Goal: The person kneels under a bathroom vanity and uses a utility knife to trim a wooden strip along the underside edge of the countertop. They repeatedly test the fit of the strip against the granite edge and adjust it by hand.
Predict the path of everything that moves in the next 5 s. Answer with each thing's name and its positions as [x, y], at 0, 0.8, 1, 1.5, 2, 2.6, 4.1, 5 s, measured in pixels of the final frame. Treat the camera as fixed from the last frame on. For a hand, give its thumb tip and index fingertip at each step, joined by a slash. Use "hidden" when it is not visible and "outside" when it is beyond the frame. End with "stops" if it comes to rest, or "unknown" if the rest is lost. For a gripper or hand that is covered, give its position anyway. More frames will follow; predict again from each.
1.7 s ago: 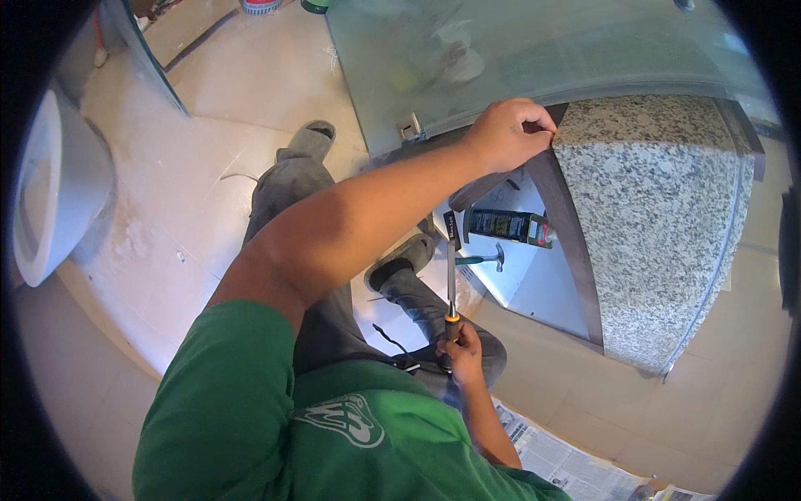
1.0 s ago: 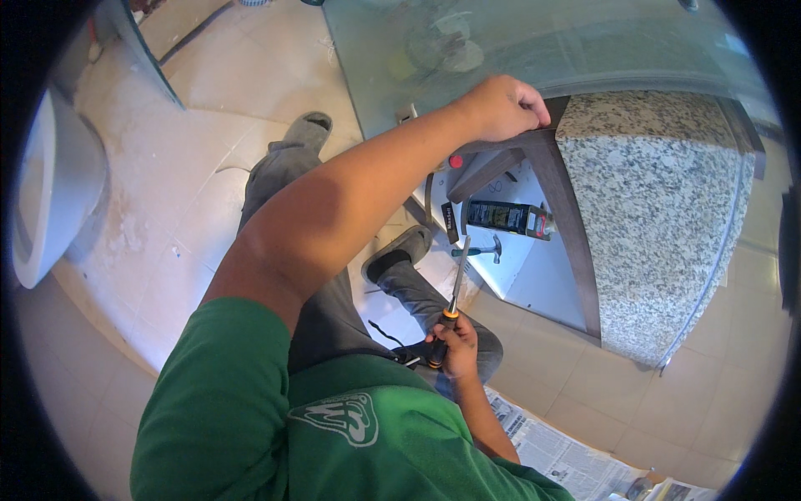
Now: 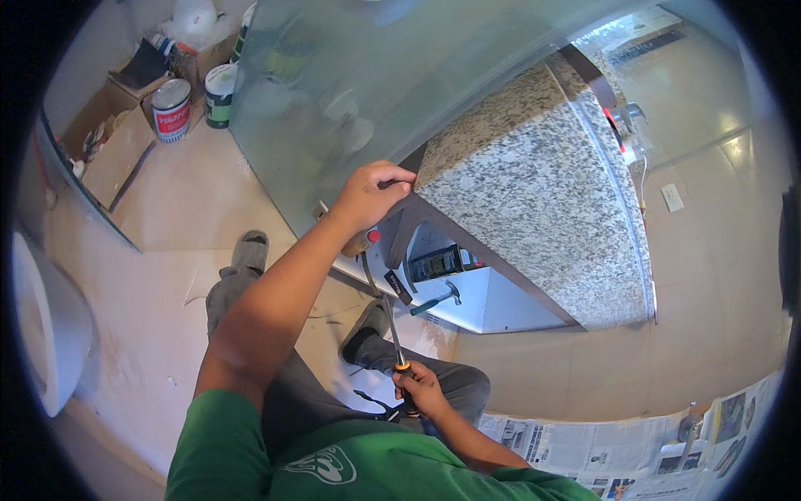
chisel with black and orange handle: [399, 357] [422, 340] [399, 316] [357, 276] [359, 294] [378, 303] [386, 370] [482, 394]
left hand: [406, 186]/[411, 178] [378, 154]/[381, 163] [370, 155]/[370, 171] [386, 228]/[377, 216] [398, 211]/[391, 217] [383, 205]/[374, 211] [367, 223]/[367, 209] [302, 262]/[311, 267]
right hand: [393, 377]/[394, 374] [410, 345]/[395, 344] [397, 307]/[376, 309] [366, 251]/[347, 264] [361, 271]/[345, 286] [381, 282]/[367, 295] [377, 362]/[378, 356] [478, 395]/[476, 385]

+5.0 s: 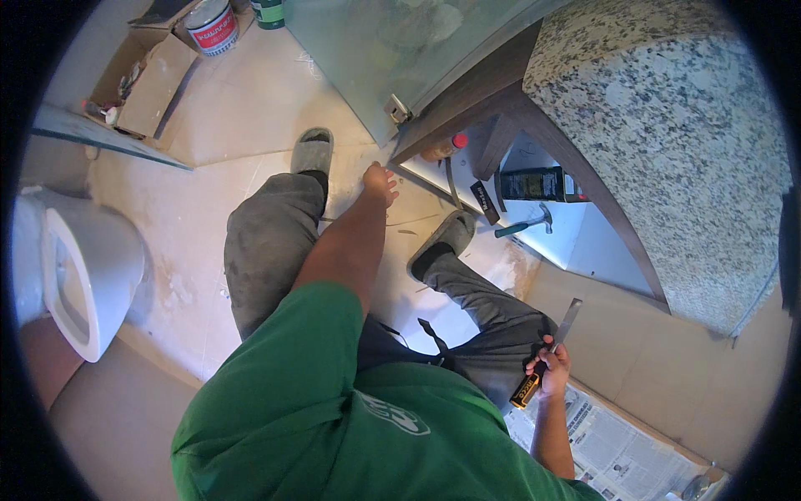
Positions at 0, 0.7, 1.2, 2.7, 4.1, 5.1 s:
left hand: [375, 163]/[387, 168] [371, 158]/[391, 163] [376, 154]/[392, 159] [447, 87]/[469, 90] [519, 125]/[523, 123] [601, 218]/[603, 213]

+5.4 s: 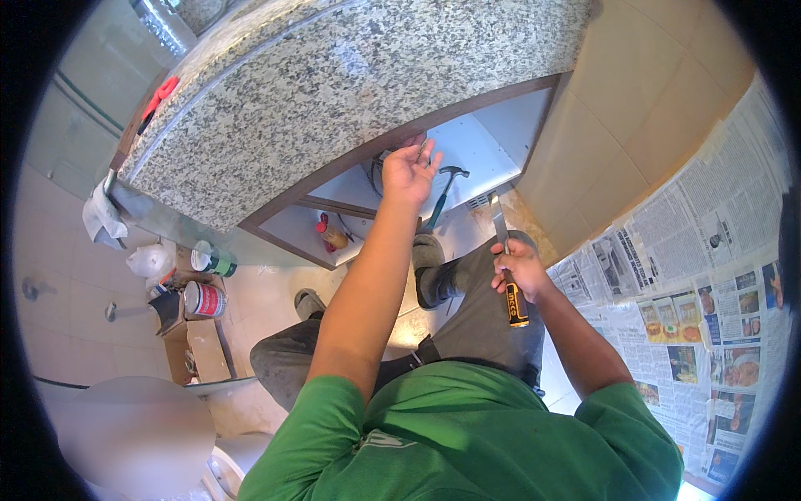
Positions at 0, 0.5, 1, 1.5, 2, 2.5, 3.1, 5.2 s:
left hand: [415, 145]/[418, 136] [342, 262]/[344, 272] [323, 290]/[317, 279] [322, 287]/[322, 274] [325, 280]/[321, 274] [327, 282]/[321, 278] [328, 284]/[322, 279] [339, 285]/[346, 285]

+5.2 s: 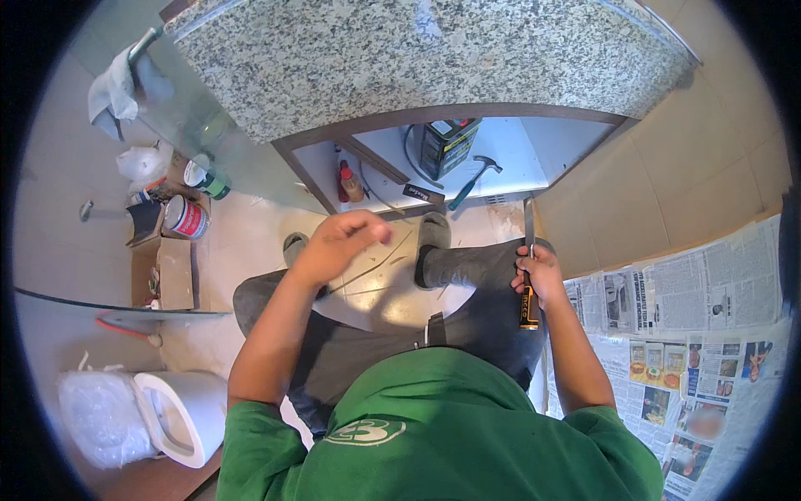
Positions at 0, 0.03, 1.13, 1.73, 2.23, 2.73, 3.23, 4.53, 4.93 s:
chisel with black and orange handle: [529, 263] [531, 264] [535, 261] [530, 260] [530, 260] [531, 259] [536, 261] [545, 252] [547, 254]
left hand: [380, 237]/[382, 239] [401, 244]/[400, 249] [285, 140]/[277, 139] [290, 147]/[283, 147] [289, 146]/[286, 145] [295, 145]/[287, 149] [302, 143]/[284, 137] [306, 118]/[285, 116] [307, 122]/[284, 115]
right hand: [520, 260]/[520, 252] [522, 260]/[522, 252] [525, 258]/[524, 250] [521, 258]/[521, 249] [521, 257]/[521, 248] [523, 257]/[522, 248] [530, 258]/[527, 250] [539, 248]/[536, 242] [540, 250]/[536, 243]

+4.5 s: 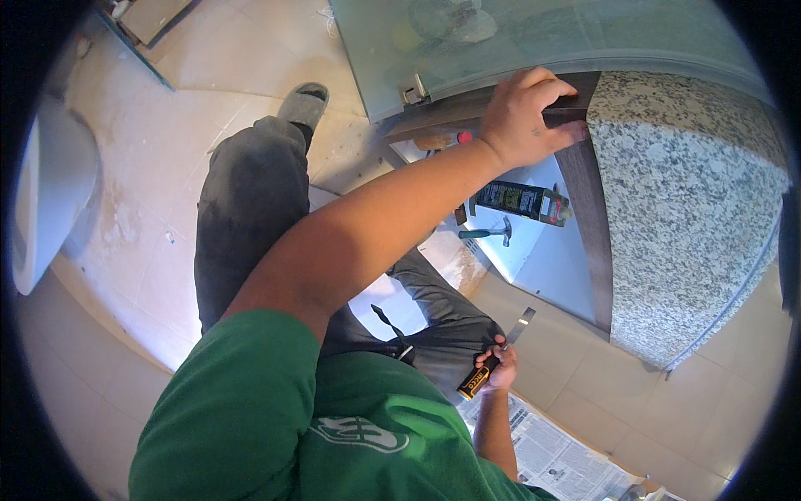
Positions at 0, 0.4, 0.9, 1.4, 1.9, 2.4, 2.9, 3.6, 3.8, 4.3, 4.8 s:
left hand: [578, 132]/[570, 94] [573, 135]/[572, 95] [560, 139]/[559, 100] [570, 128]/[575, 102] [571, 140]/[576, 99] [575, 132]/[576, 100] [561, 132]/[571, 98] [541, 129]/[553, 93] [544, 127]/[552, 92] [564, 125]/[560, 93] [513, 44]/[506, 36]

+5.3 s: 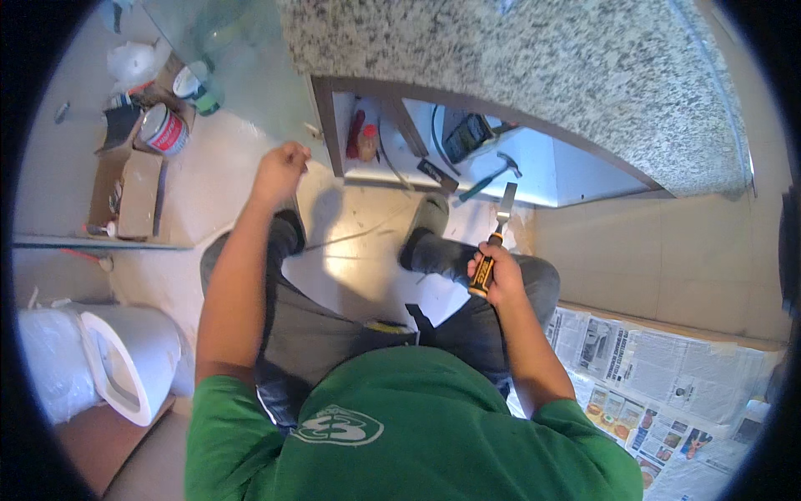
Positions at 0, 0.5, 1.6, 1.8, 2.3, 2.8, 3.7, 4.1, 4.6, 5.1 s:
chisel with black and orange handle: [494, 242] [472, 268] [474, 263] [474, 261] [498, 276] [525, 287] [502, 289] [501, 290] [497, 284] [512, 255]
small black blade cap: hidden outside outside outside [330, 85] [403, 102] [424, 146] [426, 154] [427, 161] [466, 94]
left hand: [305, 155]/[305, 160] [363, 191]/[362, 185] unknown
right hand: [484, 245]/[482, 247] [458, 281]/[461, 279] [456, 275]/[460, 272] [456, 273]/[459, 271] [499, 295]/[484, 292] [511, 330]/[522, 289] [502, 335]/[518, 296] [500, 332]/[516, 294] [497, 328]/[513, 289] [491, 309]/[514, 273]

